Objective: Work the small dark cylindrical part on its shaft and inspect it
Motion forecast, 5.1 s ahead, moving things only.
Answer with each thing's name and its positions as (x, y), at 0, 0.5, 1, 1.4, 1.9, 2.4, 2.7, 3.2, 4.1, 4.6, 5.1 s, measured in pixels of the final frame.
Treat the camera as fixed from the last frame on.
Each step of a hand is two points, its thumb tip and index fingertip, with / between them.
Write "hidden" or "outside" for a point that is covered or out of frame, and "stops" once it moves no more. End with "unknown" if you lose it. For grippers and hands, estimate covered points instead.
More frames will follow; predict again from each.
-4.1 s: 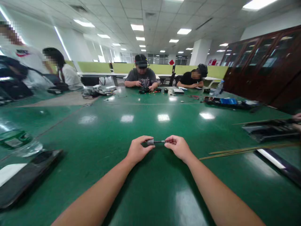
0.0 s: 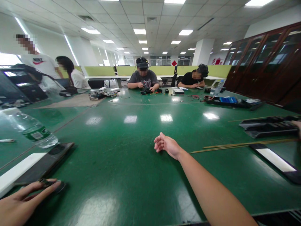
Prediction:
small dark cylindrical roller on a shaft: hidden hidden (93, 150) (144, 133) (149, 138) stops
right hand: (161, 133)/(156, 142) (160, 134)/(155, 143) (160, 135)/(155, 142) (161, 136)/(162, 129) (156, 144)/(154, 136) (155, 143)/(153, 140) (155, 142)/(153, 140) stops

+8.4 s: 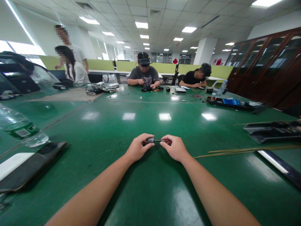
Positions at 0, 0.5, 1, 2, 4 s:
small dark cylindrical roller on a shaft: (152, 140) (152, 140) (152, 140) (151, 140) (35, 206)
left hand: (153, 144)/(155, 137) (153, 144)/(155, 137) (153, 144)/(154, 137) (153, 143)/(154, 136) (154, 166)/(156, 149)
right hand: (162, 143)/(161, 141) (163, 142)/(163, 141) (164, 142)/(163, 141) (165, 141)/(164, 141) (168, 152)/(164, 152)

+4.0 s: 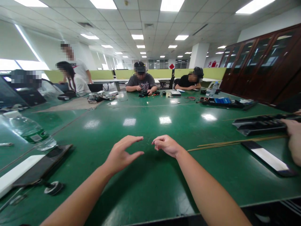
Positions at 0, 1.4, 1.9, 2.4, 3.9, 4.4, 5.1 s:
small dark cylindrical roller on a shaft: (52, 187) (52, 187) (72, 169) (88, 155) (146, 141) stops

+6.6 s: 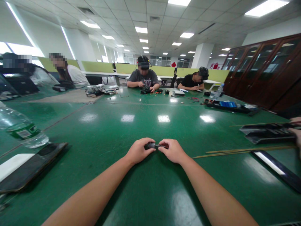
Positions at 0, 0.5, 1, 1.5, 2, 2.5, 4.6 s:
small dark cylindrical roller on a shaft: (153, 146) (153, 146) (152, 145) (152, 145) (152, 144) (152, 145) (46, 198)

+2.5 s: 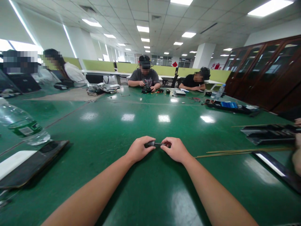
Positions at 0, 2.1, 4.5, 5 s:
small dark cylindrical roller on a shaft: (153, 144) (49, 194) (100, 153) (157, 139)
right hand: (163, 146)/(162, 145) (164, 149)/(160, 148) (164, 156)/(160, 149) (166, 147)/(166, 137)

